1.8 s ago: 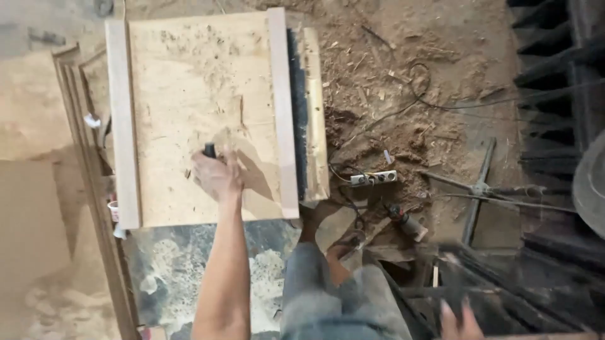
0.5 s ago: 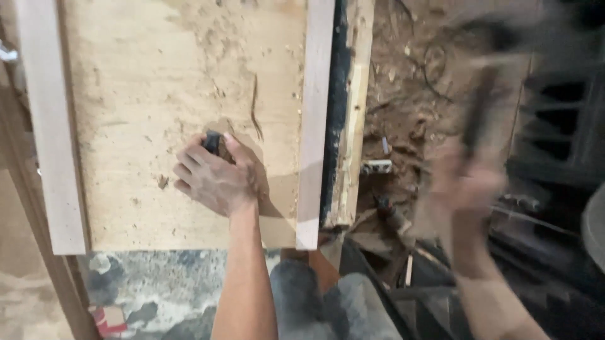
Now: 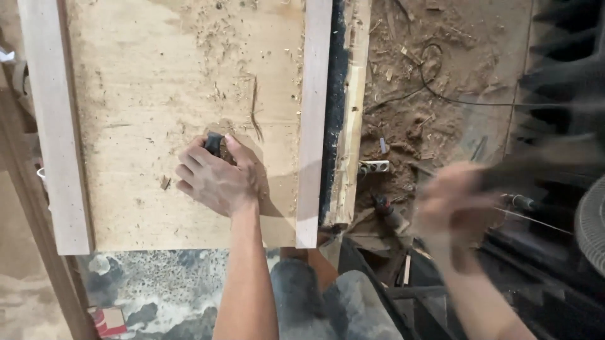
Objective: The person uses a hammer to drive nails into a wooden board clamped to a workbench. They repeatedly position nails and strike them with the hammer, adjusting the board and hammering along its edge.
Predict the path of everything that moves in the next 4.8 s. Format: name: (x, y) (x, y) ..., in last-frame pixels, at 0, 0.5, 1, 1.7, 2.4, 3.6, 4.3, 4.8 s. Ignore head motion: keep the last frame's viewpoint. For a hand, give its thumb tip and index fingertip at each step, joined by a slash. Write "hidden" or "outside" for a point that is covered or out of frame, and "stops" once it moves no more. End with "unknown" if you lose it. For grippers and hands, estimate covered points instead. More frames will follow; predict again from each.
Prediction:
claw hammer with dark handle: (529, 170) (393, 123) (399, 257) (401, 264) (447, 289) (523, 208) (555, 118) (427, 59)
chisel with black handle: (215, 146) (209, 145) (212, 148) (216, 151) (264, 251) (355, 237) (427, 194) (353, 171)
left hand: (226, 140)/(203, 144) (223, 141)/(200, 148) (227, 142)/(199, 149) (228, 143)/(207, 148) (271, 235)/(264, 219) (362, 229)/(353, 220) (441, 196)/(423, 178) (365, 147)/(359, 146)
right hand: (479, 197)/(461, 204) (389, 164)/(392, 164) (394, 274)/(393, 295) (390, 283)/(388, 297) (432, 305)/(433, 325) (526, 237)/(537, 252) (551, 161)/(577, 192) (456, 95)/(484, 105)

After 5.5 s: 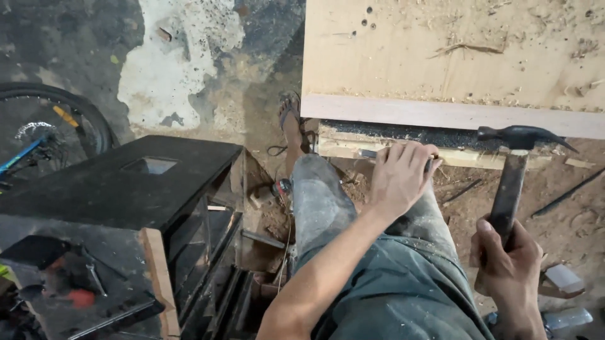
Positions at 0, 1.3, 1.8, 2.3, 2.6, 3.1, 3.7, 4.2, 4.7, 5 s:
claw hammer with dark handle: (508, 189) (487, 189) (494, 186) (497, 186) (466, 188) (483, 185) (461, 189) (480, 192) (470, 187) (448, 184)
chisel with black handle: (397, 159) (394, 145) (398, 142) (397, 144) (397, 144) (399, 146) (392, 147) (387, 147) stops
left hand: (439, 162)/(431, 146) (421, 148)/(421, 127) (417, 148)/(427, 130) (420, 148)/(424, 132) (421, 148)/(425, 129) (419, 144)/(421, 129) (415, 147)/(410, 135) (413, 146)/(409, 131) (405, 147)/(407, 128) (409, 150)/(412, 133)
right hand: (483, 219)/(479, 236) (463, 216)/(452, 232) (482, 210)/(465, 227) (487, 215)/(471, 226) (461, 220)/(449, 229) (459, 207)/(456, 234) (450, 214)/(453, 246) (456, 209)/(450, 235) (464, 206)/(453, 227) (439, 211)/(439, 243)

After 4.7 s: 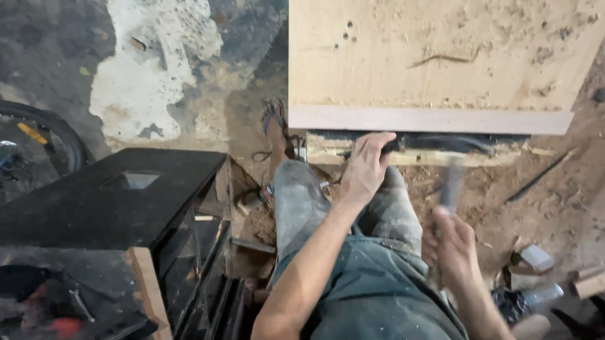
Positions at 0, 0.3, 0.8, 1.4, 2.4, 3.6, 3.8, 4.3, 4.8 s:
claw hammer with dark handle: (451, 187) (431, 186) (431, 196) (430, 198) (435, 203) (460, 222) (466, 222) (488, 232) (491, 235)
chisel with black handle: (374, 149) (372, 150) (373, 156) (372, 155) (360, 152) (287, 169) (300, 159) (373, 234) (314, 166)
left hand: (388, 152)/(390, 135) (393, 155)/(394, 139) (380, 163)/(378, 136) (383, 164)/(384, 149) (378, 156)/(374, 144) (291, 166)/(302, 170) (324, 151)/(314, 170) (382, 240)/(379, 239) (336, 150)/(326, 166)
right hand: (447, 204)/(438, 225) (424, 211)/(427, 242) (412, 217)/(408, 237) (416, 221)/(409, 237) (421, 216)/(407, 234) (452, 239)/(438, 253) (457, 241)/(444, 256) (474, 247)/(463, 260) (472, 247)/(464, 262)

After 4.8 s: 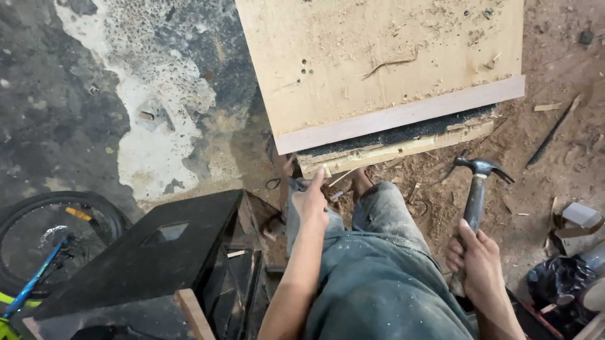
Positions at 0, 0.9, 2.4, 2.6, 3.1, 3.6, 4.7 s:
claw hammer with dark handle: (474, 205) (497, 209) (471, 188) (436, 167) (374, 169) (375, 164) (215, 209)
chisel with black handle: (304, 184) (396, 200) (300, 179) (297, 182) (268, 194) (268, 192) (275, 195)
left hand: (319, 167)/(316, 182) (408, 210)/(404, 223) (297, 180)/(294, 195) (289, 183)/(291, 186) (262, 195)/(267, 204) (262, 192)/(266, 197) (268, 192)/(279, 201)
right hand: (461, 220)/(457, 235) (476, 231)/(472, 239) (456, 208)/(465, 225) (429, 193)/(446, 218) (378, 203)/(393, 216) (377, 197)/(388, 207) (221, 206)/(237, 196)

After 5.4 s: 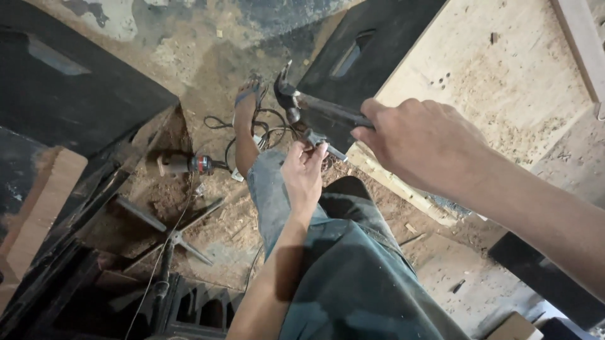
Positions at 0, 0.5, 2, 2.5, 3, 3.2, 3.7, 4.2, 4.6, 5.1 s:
claw hammer with dark handle: (336, 112) (325, 130) (381, 84) (360, 223) (351, 283) (357, 269) (360, 270) (409, 269) (474, 249) (472, 195)
chisel with black handle: (325, 146) (323, 144) (289, 147) (332, 152) (350, 138) (340, 160) (352, 158) (366, 156) (361, 145) (353, 144)
left hand: (324, 146)/(318, 146) (327, 144)/(321, 153) (305, 148)/(301, 155) (351, 164)/(337, 161) (371, 149)/(360, 133) (363, 176)/(356, 173) (361, 167)/(344, 145) (367, 156)/(364, 159) (363, 147)/(343, 127) (361, 148)/(342, 145)
right hand: (357, 131)/(378, 127) (345, 143)/(372, 151) (409, 135)/(409, 147) unknown

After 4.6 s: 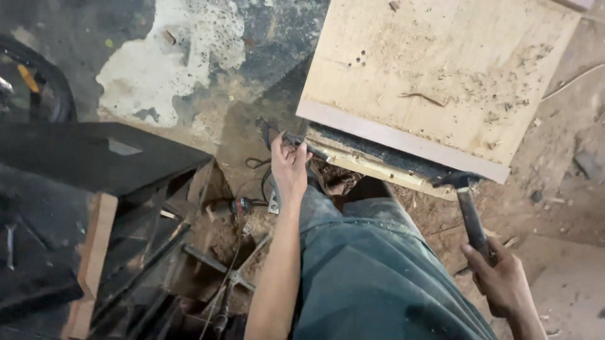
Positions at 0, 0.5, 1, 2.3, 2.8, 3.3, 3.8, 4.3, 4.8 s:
claw hammer with dark handle: (473, 222) (393, 154) (262, 114) (242, 106) (244, 117) (244, 115) (245, 115) (248, 117) (269, 128)
left hand: (301, 145)/(286, 135) (300, 147)/(291, 151) (301, 149)/(298, 152) (306, 152)/(295, 155) (300, 153)/(293, 153) (296, 153)/(293, 155) (294, 154)/(294, 158) (297, 154)/(296, 163) (302, 152)/(302, 157)
right hand: (464, 248)/(468, 259) (403, 176)/(421, 194) (278, 116)/(300, 112) (254, 117)/(278, 106) (262, 121)/(285, 125) (265, 121)/(285, 123) (261, 123)/(278, 115) (263, 125)/(279, 116) (290, 131)/(305, 125)

